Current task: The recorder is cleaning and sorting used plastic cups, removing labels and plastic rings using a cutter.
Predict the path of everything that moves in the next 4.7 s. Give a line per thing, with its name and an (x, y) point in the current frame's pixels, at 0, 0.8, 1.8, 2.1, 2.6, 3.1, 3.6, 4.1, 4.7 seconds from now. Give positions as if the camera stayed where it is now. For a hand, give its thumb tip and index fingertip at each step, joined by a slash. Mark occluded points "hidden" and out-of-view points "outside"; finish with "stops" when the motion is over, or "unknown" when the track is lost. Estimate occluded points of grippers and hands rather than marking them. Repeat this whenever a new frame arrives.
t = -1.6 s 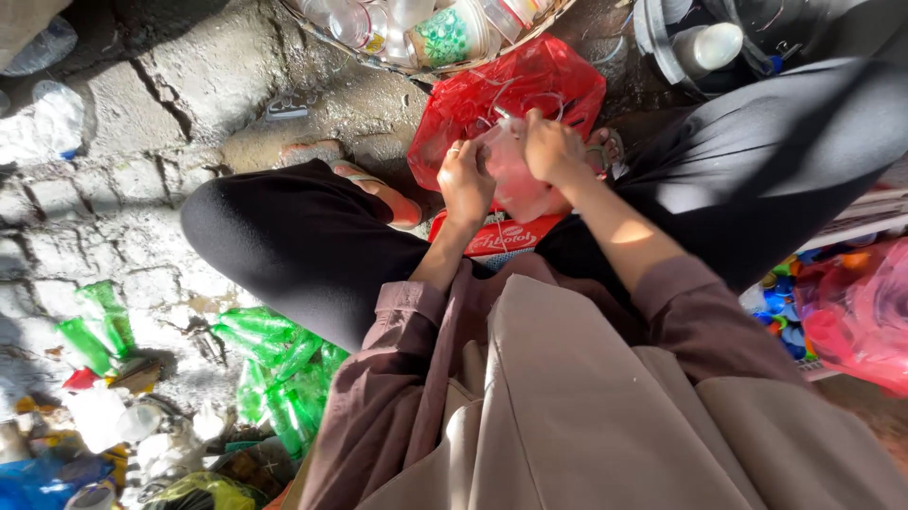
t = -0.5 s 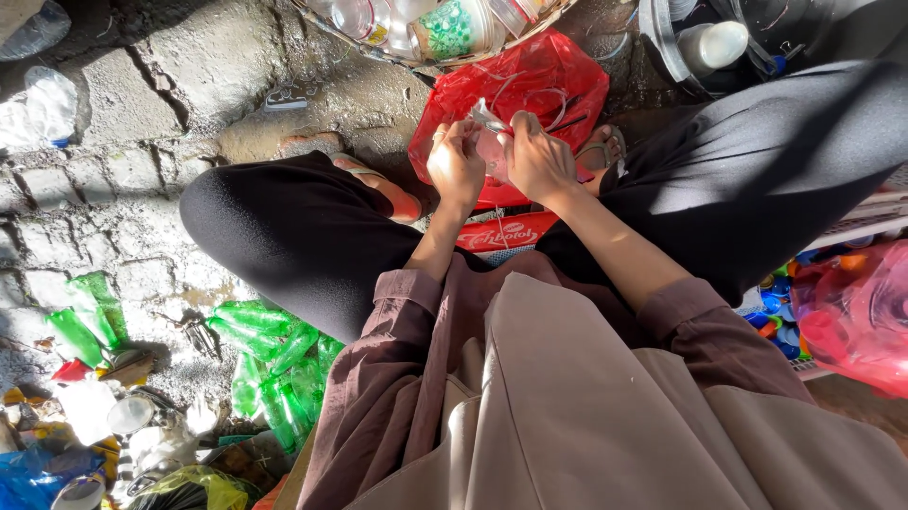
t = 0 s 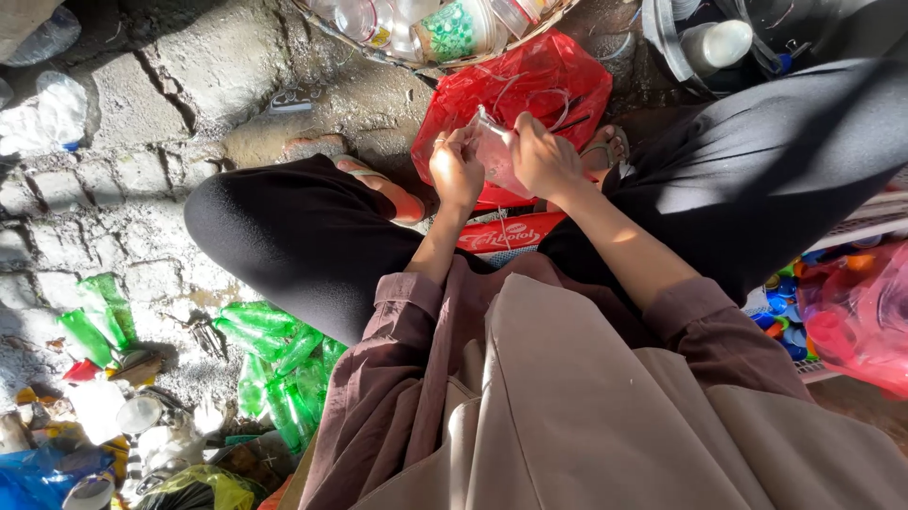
left hand: (475, 143)/(480, 134) (473, 136)/(472, 132) (474, 143)/(474, 145) (478, 152)/(474, 155) (480, 148)/(483, 145) (476, 144)/(477, 140) (483, 152)/(484, 150) (486, 146)/(478, 138) (477, 147)/(481, 141)
right hand: (512, 132)/(522, 136) (505, 142)/(521, 129) (503, 151)/(517, 148) (505, 134)/(520, 135) (508, 133)/(517, 142) (510, 135)/(519, 143) (513, 135)/(521, 139) (501, 148)/(513, 124) (504, 134)/(518, 140)

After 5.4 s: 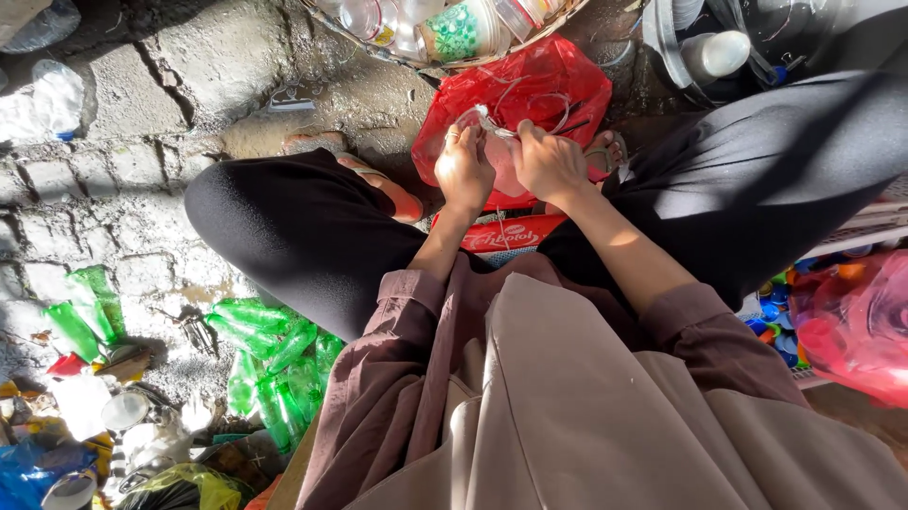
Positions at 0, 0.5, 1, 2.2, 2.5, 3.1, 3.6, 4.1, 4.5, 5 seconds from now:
clear plastic cup: (492, 150) (502, 141) (485, 146) (462, 152) (473, 158) (452, 143) (490, 137) (489, 137) (509, 165) (459, 134)
red-handled cutter: (508, 135) (530, 125) (503, 134) (496, 141) (514, 120) (495, 135) (504, 108) (501, 136) (514, 117) (512, 140)
right hand: (512, 143)/(525, 141) (519, 148)/(523, 128) (508, 139)/(519, 132) (502, 144)/(515, 140) (518, 121)/(526, 130) (499, 140)/(513, 140) (515, 112)/(513, 137) (501, 140)/(514, 142) (518, 121)/(534, 130) (512, 146)/(529, 147)

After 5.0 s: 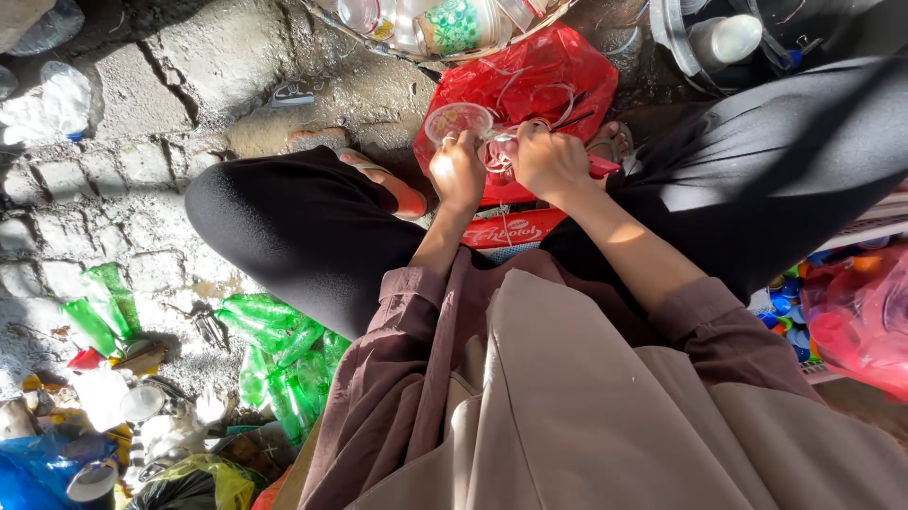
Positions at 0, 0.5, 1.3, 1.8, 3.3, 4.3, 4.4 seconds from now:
clear plastic cup: (460, 130) (501, 161) (502, 161) (522, 117) (733, 85) outside outside
red-handled cutter: (514, 136) (520, 118) (535, 112) (544, 117) (753, 78) outside outside
left hand: (474, 144)/(477, 146) (485, 137)/(481, 138) (471, 136)/(472, 136) (467, 127)/(450, 121) (471, 132)/(455, 128) (466, 52)/(400, 19) (473, 62)/(406, 23)
right hand: (513, 142)/(530, 143) (525, 121)/(538, 135) (529, 123)/(547, 134) (518, 144)/(542, 102) (738, 100)/(768, 73) outside outside

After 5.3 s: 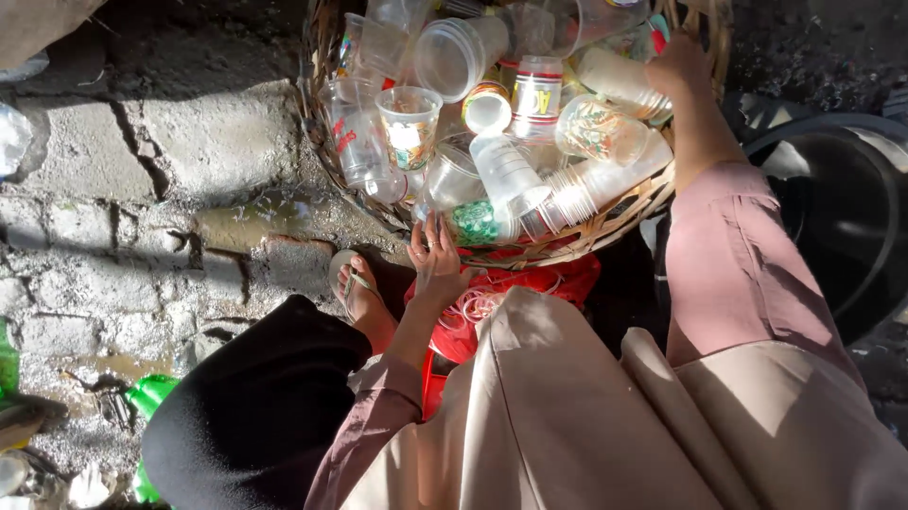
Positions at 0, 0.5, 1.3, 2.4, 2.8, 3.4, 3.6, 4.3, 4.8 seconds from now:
red-handled cutter: (658, 42) (616, 42) (597, 290) (558, 292) (551, 312) (557, 320) (552, 317) (539, 336) (530, 328)
green-rimmed plastic cup: (645, 35) (612, 29) (500, 299) (498, 295) (494, 302) (496, 310) (496, 310) (485, 304) (480, 300)
left hand: (475, 267)/(438, 216) (472, 272)/(440, 224) (485, 303)/(505, 258) (537, 348)/(491, 265) (529, 343)/(485, 263) (535, 346)/(511, 283) (530, 347)/(512, 292) (520, 338)/(493, 276) (521, 327)/(489, 274)
right hand: (656, 61)/(668, 54) (623, 51)/(625, 43) (553, 280)/(567, 278) (549, 299)/(553, 294) (555, 326)/(555, 319) (565, 333)/(562, 334) (561, 326)/(565, 331) (544, 347)/(540, 314) (544, 345)/(534, 319)

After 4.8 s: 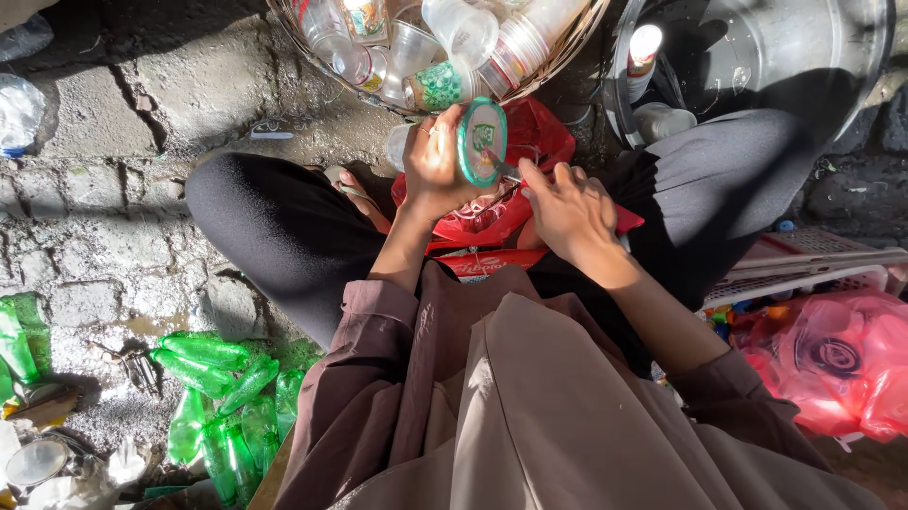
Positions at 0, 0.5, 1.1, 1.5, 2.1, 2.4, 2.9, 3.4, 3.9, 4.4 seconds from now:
red-handled cutter: (516, 176) (526, 173) (524, 140) (502, 156) (493, 170) (501, 158) (511, 185) (535, 135) (498, 171) (502, 183)
green-rimmed plastic cup: (461, 143) (466, 152) (477, 115) (460, 124) (448, 132) (445, 148) (461, 128) (455, 148) (447, 164) (444, 159)
left hand: (506, 173)/(468, 108) (503, 183)/(468, 107) (480, 136)/(431, 102) (470, 152)/(477, 158) (465, 155)/(472, 150) (456, 167)/(461, 170) (460, 155)/(465, 164) (448, 175)/(437, 166) (441, 177)/(429, 173) (459, 176)/(453, 169)
right hand: (531, 190)/(521, 167) (529, 174)/(522, 154) (529, 153)/(517, 139) (511, 168)/(498, 149) (490, 176)/(490, 149) (504, 166)/(495, 144) (506, 169)/(495, 153) (545, 145)/(540, 123) (502, 176)/(504, 163) (492, 189)/(493, 169)

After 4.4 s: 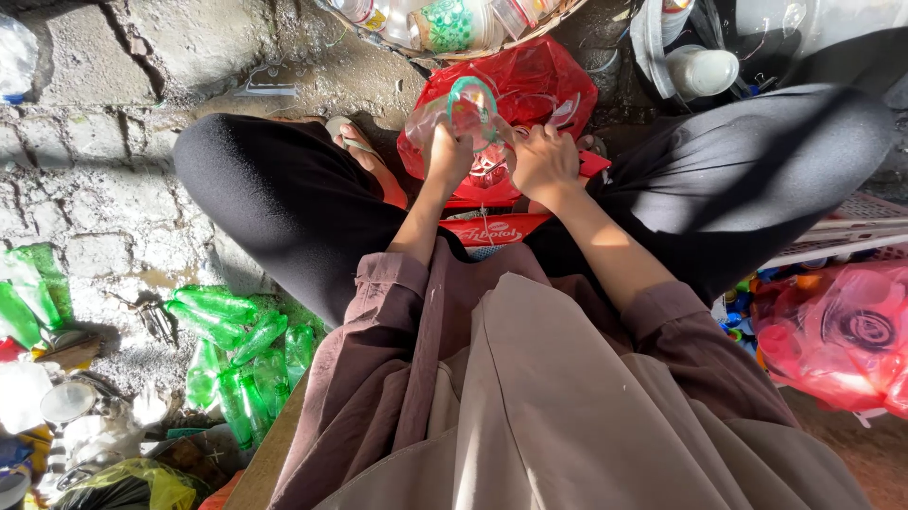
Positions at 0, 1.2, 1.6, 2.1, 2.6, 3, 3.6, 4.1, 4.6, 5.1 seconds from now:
red-handled cutter: (514, 143) (536, 93) (578, 50) (503, 136) (500, 121) (518, 110) (497, 133) (506, 125) (525, 103) (491, 123)
green-rimmed plastic cup: (453, 116) (469, 102) (468, 141) (461, 111) (457, 112) (456, 104) (449, 111) (455, 112) (450, 116) (468, 131)
left hand: (468, 135)/(462, 127) (465, 127)/(467, 130) (455, 151)/(450, 147) (453, 128)/(446, 130) (457, 123)/(433, 128) (449, 131)/(432, 111) (439, 129)/(412, 112) (454, 128)/(425, 99) (441, 136)/(420, 113) (453, 141)/(440, 135)
right hand: (504, 149)/(505, 127) (545, 105)/(537, 78) (580, 71)/(577, 34) (505, 157)/(502, 123) (508, 130)/(496, 122) (526, 110)/(523, 92) (499, 135)/(497, 117) (509, 130)/(497, 108) (527, 114)/(520, 87) (497, 131)/(489, 108)

